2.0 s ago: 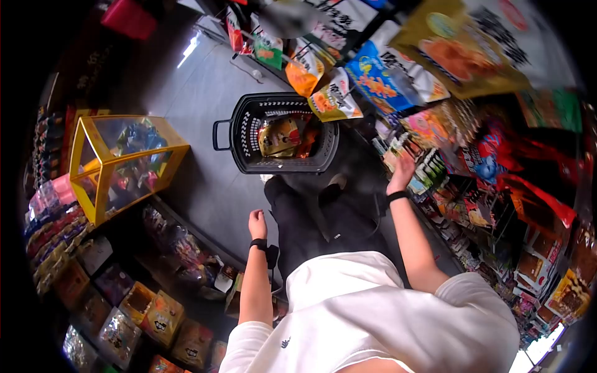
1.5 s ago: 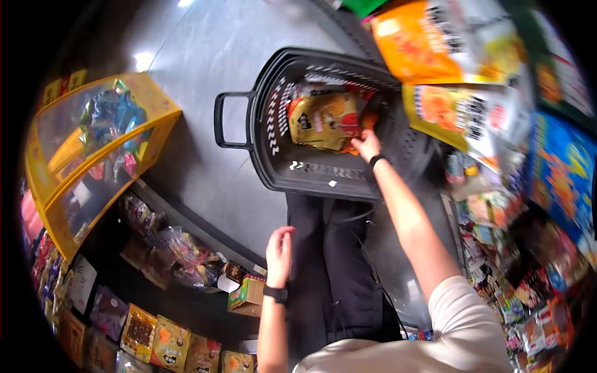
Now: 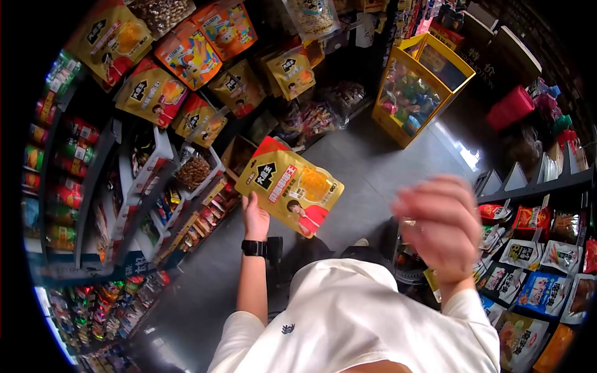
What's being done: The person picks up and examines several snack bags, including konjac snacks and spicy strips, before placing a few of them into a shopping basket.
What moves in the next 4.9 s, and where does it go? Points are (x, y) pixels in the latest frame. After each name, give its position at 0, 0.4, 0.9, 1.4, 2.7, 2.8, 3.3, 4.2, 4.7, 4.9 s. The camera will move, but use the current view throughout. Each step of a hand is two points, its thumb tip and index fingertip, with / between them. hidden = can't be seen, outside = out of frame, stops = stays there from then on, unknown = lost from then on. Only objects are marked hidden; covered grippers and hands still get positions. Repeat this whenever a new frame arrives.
gold snack bag with red corner and red label: (290, 187) (253, 174) (234, 186) (224, 174) (258, 113) (255, 105) (253, 102) (240, 89) stops
left hand: (253, 193)/(252, 184) (214, 175)/(214, 166) (201, 183)/(203, 175) (196, 178)/(198, 172) (234, 108)/(239, 110) (232, 103)/(237, 105) (232, 100)/(237, 104) (249, 130)/(254, 132) (312, 166)/(313, 171) (337, 185)/(335, 189)
right hand: (403, 230)/(405, 222) (217, 272)/(174, 298) (169, 165)/(152, 162) (227, 152)/(228, 146) (270, 91)/(271, 93) (265, 85)/(268, 86) (259, 80)/(262, 81) (269, 103)/(269, 104) (375, 245)/(375, 242) (350, 290)/(350, 288)

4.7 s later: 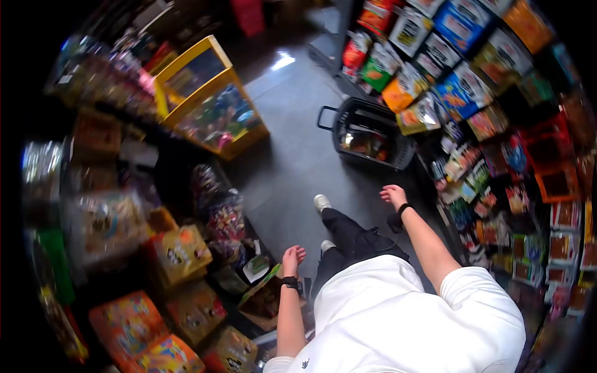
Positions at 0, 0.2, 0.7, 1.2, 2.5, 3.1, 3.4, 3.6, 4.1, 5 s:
white and gold konjac snack bag: (354, 142) (354, 142) (354, 142) (356, 147) (335, 166) (259, 229) (245, 240) (254, 232) (230, 199) (210, 248)
left hand: (295, 247)/(299, 246) (319, 223)/(323, 225) (346, 148)/(348, 150) (346, 138)/(347, 138) (346, 190)/(330, 192) (274, 258)/(263, 260) (259, 270)/(248, 271) (267, 264)/(254, 268) (241, 229)/(227, 234) (220, 271)/(220, 272)
right hand: (386, 189)/(382, 189) (420, 216)/(417, 215) (391, 153)/(390, 153) (362, 152)/(369, 154) (366, 146)/(339, 142) (279, 197)/(260, 199) (244, 203)/(237, 207) (237, 201)/(228, 200) (212, 165)/(206, 165) (182, 223)/(178, 227)

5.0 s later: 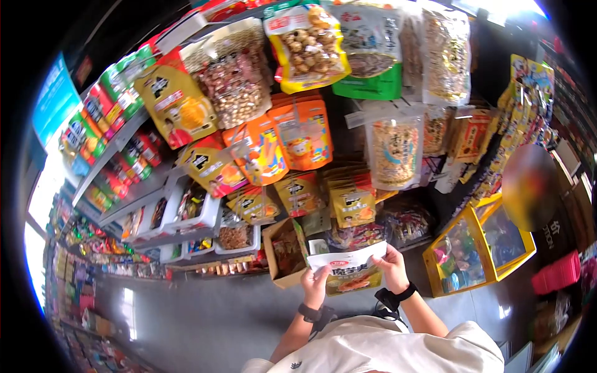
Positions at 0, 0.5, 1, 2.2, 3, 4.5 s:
white and gold konjac snack bag: (347, 268) (274, 285) (280, 296) outside outside outside
left hand: (328, 268)/(327, 266) (252, 287)/(253, 286) (259, 289)/(261, 289) outside outside outside
right hand: (373, 257)/(372, 250) (284, 299)/(267, 308) outside outside outside outside

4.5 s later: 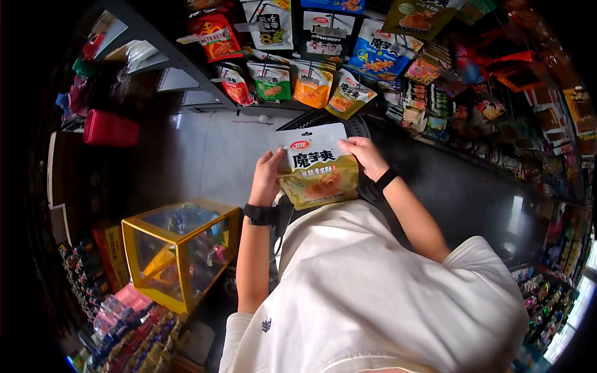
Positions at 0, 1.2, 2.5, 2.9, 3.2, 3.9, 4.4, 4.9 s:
white and gold konjac snack bag: (313, 166) (339, 144) (395, 97) (454, 40) (452, 22) outside (416, 3) hidden
left hand: (282, 149)/(286, 154) (322, 155)/(320, 161) (359, 62)/(360, 64) outside/(424, 4) outside (374, 76)/(373, 69) (304, 180)/(304, 178) (305, 177)/(305, 177)
right hand: (341, 142)/(341, 150) (354, 142)/(351, 142) (416, 100)/(408, 96) (470, 45)/(460, 39) (468, 27)/(460, 22) outside (406, 62)/(412, 56) (345, 137)/(343, 139)

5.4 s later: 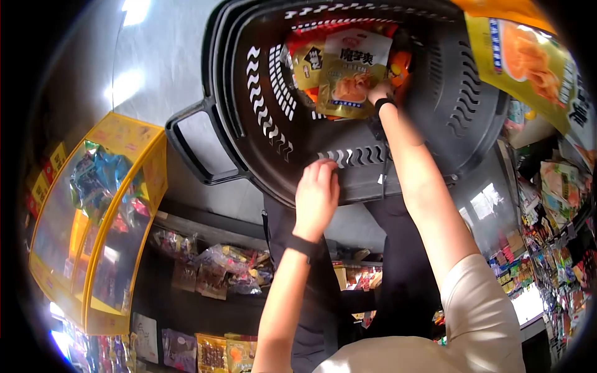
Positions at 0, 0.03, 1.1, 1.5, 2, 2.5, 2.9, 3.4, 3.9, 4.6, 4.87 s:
gold snack bag with red corner and black lettering: (308, 65) (308, 65) (308, 65) (308, 65) (308, 65) (308, 65) (308, 65) (337, 57) (336, 72) hidden outside

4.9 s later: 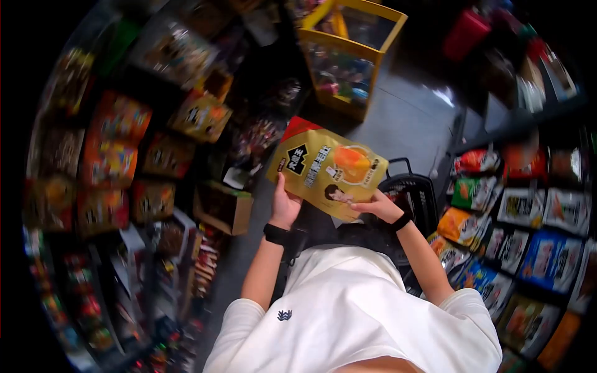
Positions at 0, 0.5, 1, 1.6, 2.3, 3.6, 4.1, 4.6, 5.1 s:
gold snack bag with red corner and black lettering: (326, 170) (235, 150) (211, 132) (206, 121) (206, 121) (206, 121) (206, 121) hidden hidden
red bag of spicy strips: (399, 213) (399, 213) (399, 213) (399, 213) (399, 213) (399, 213) (399, 213) (392, 213) (412, 217)
left hand: (266, 166)/(278, 158) (200, 157)/(208, 151) (186, 132)/(196, 133) (179, 124)/(188, 126) (194, 137)/(196, 140) (366, 198)/(365, 199) (383, 202)/(381, 203) (374, 192)/(375, 194) (376, 189)/(376, 190)
right hand: (337, 196)/(331, 183) (277, 129)/(279, 126) (208, 106)/(212, 105) (202, 99)/(207, 99) (205, 110)/(204, 106) (409, 255)/(410, 252) (396, 234)/(396, 235) (393, 217)/(396, 228) (414, 225)/(415, 224)

